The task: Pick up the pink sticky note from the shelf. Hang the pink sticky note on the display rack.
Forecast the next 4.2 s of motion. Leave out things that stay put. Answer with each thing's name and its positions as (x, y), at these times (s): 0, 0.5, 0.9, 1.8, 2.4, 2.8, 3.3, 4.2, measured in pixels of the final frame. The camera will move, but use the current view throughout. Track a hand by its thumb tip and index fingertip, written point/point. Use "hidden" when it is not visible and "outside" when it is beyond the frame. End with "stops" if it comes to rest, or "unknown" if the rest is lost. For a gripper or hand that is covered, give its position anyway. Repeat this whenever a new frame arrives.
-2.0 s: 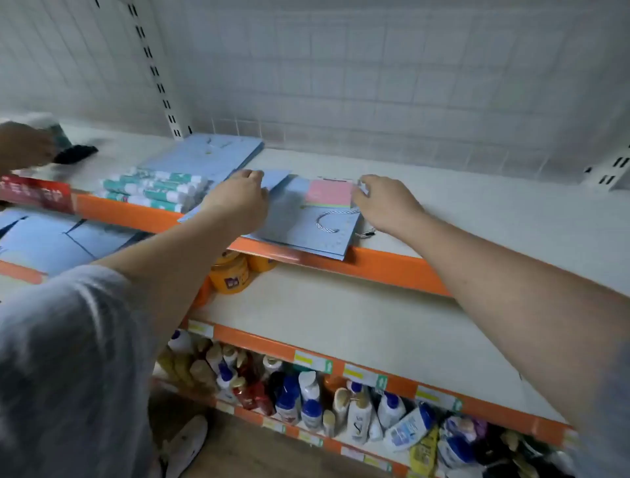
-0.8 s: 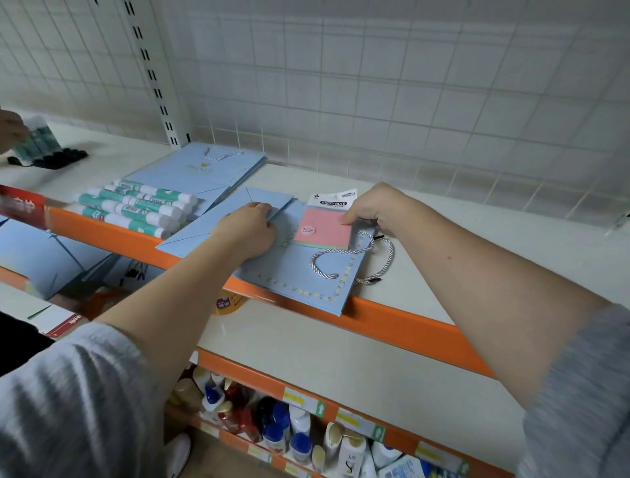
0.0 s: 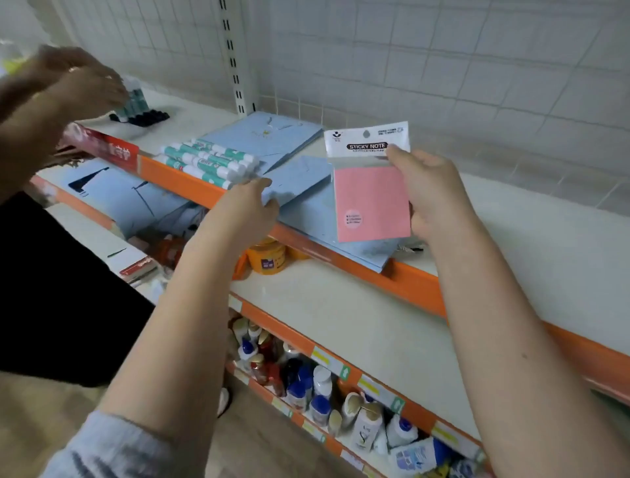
pink sticky note pack: (370, 187) (208, 317) hidden hidden hidden hidden hidden hidden
left hand: (273, 193)/(269, 169) (69, 444)/(33, 429) unknown
right hand: (381, 149)/(371, 164) (188, 268)/(192, 285) unknown

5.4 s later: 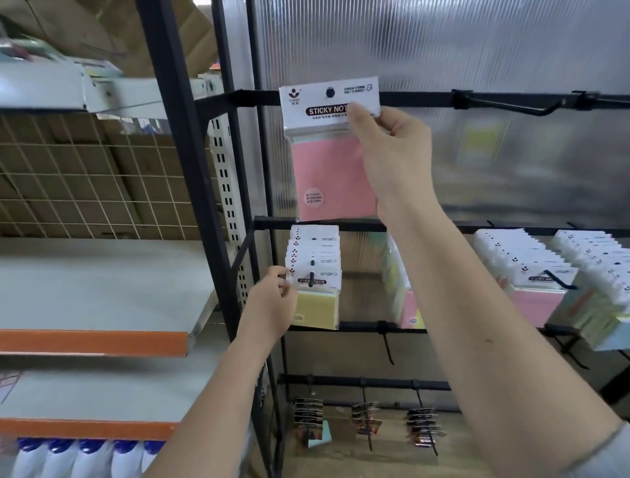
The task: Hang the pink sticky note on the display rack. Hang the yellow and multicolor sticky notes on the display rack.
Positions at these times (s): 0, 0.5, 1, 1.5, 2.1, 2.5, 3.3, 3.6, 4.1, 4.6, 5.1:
pink sticky note pack: (333, 153) (330, 152) (327, 139) stops
yellow sticky note pack: (316, 300) (315, 299) (316, 300) (309, 303) (318, 309) (327, 286) (312, 273) (339, 270) (469, 236) (560, 168) (543, 161)
multicolor striped sticky note pack: (411, 307) (411, 307) (411, 307) (411, 307) (411, 307) (428, 298) (439, 320) (477, 317) outside outside outside
left hand: (290, 279)/(289, 267) (292, 279)/(285, 278) (297, 282)/(301, 288) (290, 278)/(296, 278) (294, 263)/(298, 284) (302, 239)/(302, 256) (288, 225)/(291, 244) (319, 219)/(319, 243) (443, 182)/(446, 219) (547, 102)/(553, 133) (546, 99)/(535, 125)
right hand: (351, 105)/(338, 131) (347, 107)/(340, 134) (339, 108)/(344, 127) (365, 129)/(366, 136) (464, 246)/(453, 237) (454, 289)/(458, 287) (473, 292)/(472, 323) (525, 288)/(528, 333) outside outside outside

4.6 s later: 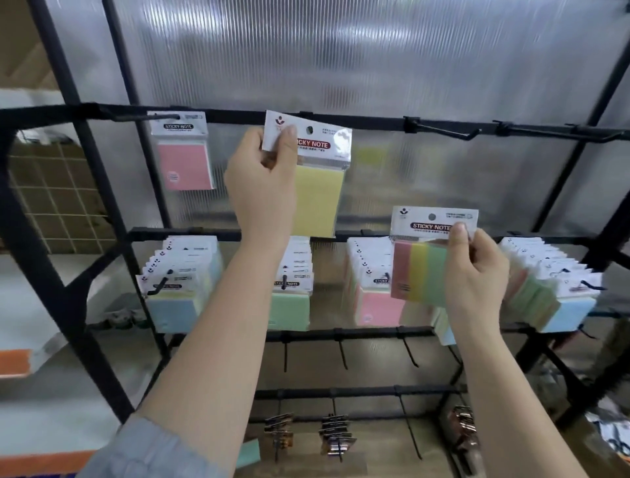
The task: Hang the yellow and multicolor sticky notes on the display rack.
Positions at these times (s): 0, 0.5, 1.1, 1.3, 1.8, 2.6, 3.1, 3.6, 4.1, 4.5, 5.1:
yellow sticky note pack: (316, 179) (318, 175) (320, 173) (314, 172) (312, 155) (309, 154) stops
multicolor striped sticky note pack: (425, 256) (406, 252) (411, 240) (411, 236) (417, 222) (426, 214) (463, 174) (465, 172) (424, 165) (408, 155) (409, 155)
left hand: (289, 123)/(288, 150) (297, 121)/(294, 143) (297, 121)/(297, 140) (298, 124)/(295, 143) (300, 121)/(293, 140) (289, 134)/(275, 136) (309, 252)/(315, 258) (315, 253)/(319, 253) (321, 254)/(326, 259) (328, 256)/(330, 255) (344, 273)/(350, 275)
right hand: (460, 224)/(461, 261) (443, 221)/(436, 254) (447, 210)/(443, 245) (445, 202)/(432, 233) (450, 188)/(441, 224) (453, 180)/(438, 204) (501, 133)/(493, 170) (494, 124)/(500, 164) (442, 131)/(445, 154) (417, 124)/(424, 139) (460, 175)/(453, 182)

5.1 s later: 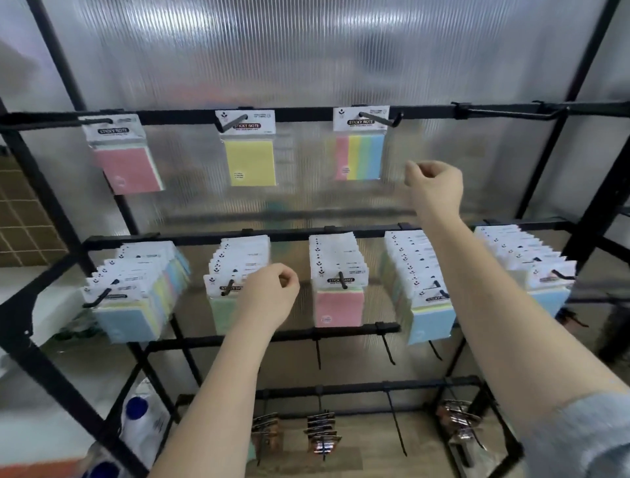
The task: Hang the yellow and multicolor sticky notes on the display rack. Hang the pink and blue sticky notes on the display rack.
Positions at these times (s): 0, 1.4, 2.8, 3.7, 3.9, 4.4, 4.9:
pink sticky note pack: (340, 299) (341, 300) (393, 290) (568, 164) (566, 154) (518, 157) (473, 142)
blue sticky note pack: (431, 315) (445, 334) (556, 294) outside outside outside outside
left hand: (292, 275)/(299, 277) (324, 294)/(313, 281) (370, 251)/(366, 283) (556, 113)/(518, 148) (550, 106)/(530, 134) (504, 116)/(494, 139) (453, 115)/(450, 131)
right hand: (409, 165)/(403, 172) (460, 307)/(467, 334) (611, 270)/(588, 301) outside outside outside outside

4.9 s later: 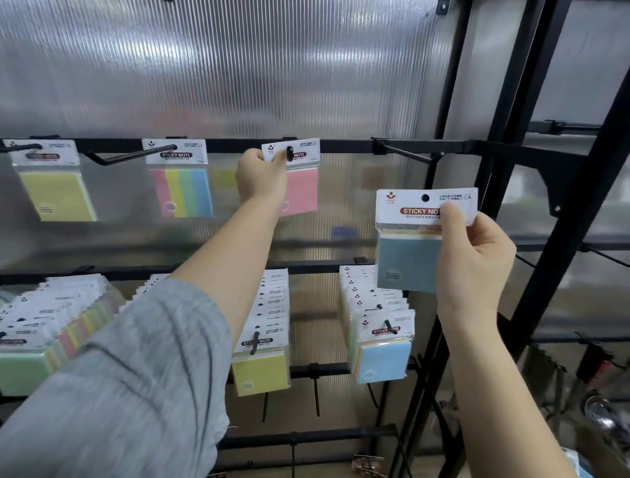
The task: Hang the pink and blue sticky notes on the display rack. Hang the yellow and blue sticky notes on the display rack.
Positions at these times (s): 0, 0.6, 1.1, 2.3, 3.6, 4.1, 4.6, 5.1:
blue sticky note pack: (415, 242) (427, 202) (395, 196) (377, 182) stops
blue sticky note pack: (385, 350) (385, 350) (385, 350) (385, 350) (378, 351) (375, 360) (403, 368) (425, 357)
yellow sticky note pack: (261, 364) (261, 364) (261, 364) (261, 364) (261, 364) (261, 364) (263, 359) (274, 372)
left hand: (280, 150)/(265, 167) (269, 185)/(263, 181) (276, 291)/(283, 288) (256, 310)/(261, 305) (238, 359)/(249, 353) (230, 364)/(239, 359) (246, 366)/(233, 347) (250, 360)/(257, 379)
right hand: (451, 204)/(437, 239) (463, 150)/(446, 182) (421, 159)/(415, 182) (392, 215)/(386, 209) (390, 341)/(414, 342) (391, 342)/(384, 358) (438, 336)/(421, 358) (469, 326)/(443, 343)

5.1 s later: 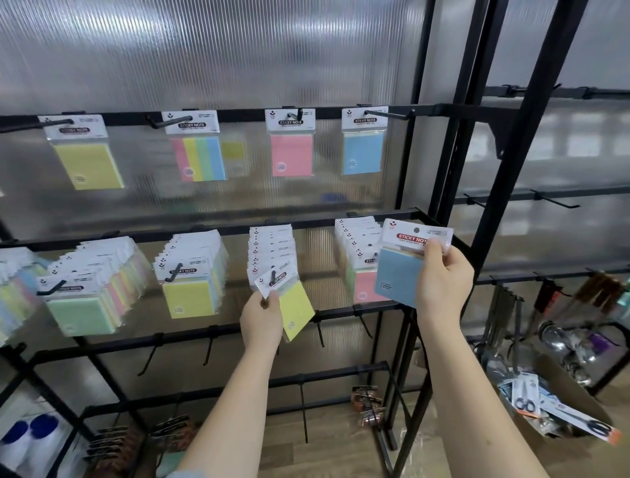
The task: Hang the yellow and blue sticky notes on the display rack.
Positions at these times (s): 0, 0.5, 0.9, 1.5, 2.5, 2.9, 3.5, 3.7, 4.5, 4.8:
blue sticky note pack: (406, 264) (387, 249) (388, 203) (404, 151) (362, 142) stops
yellow sticky note pack: (289, 301) (271, 293) (266, 257) (293, 210) (279, 202) (263, 206) (99, 225) (11, 216) outside (13, 174)
left hand: (270, 291)/(278, 304) (247, 268)/(250, 294) (244, 228)/(243, 256) (263, 184)/(268, 210) (247, 176)/(252, 201) (231, 181)/(234, 206) (69, 187)/(84, 213) outside outside outside
right hand: (436, 239)/(418, 254) (417, 218)/(401, 236) (419, 165)/(404, 185) (427, 105)/(422, 136) (376, 111)/(379, 115) (368, 139)/(388, 131) (237, 216)/(241, 210) (186, 240)/(181, 239) (163, 236)/(158, 235) (168, 239)/(164, 234)

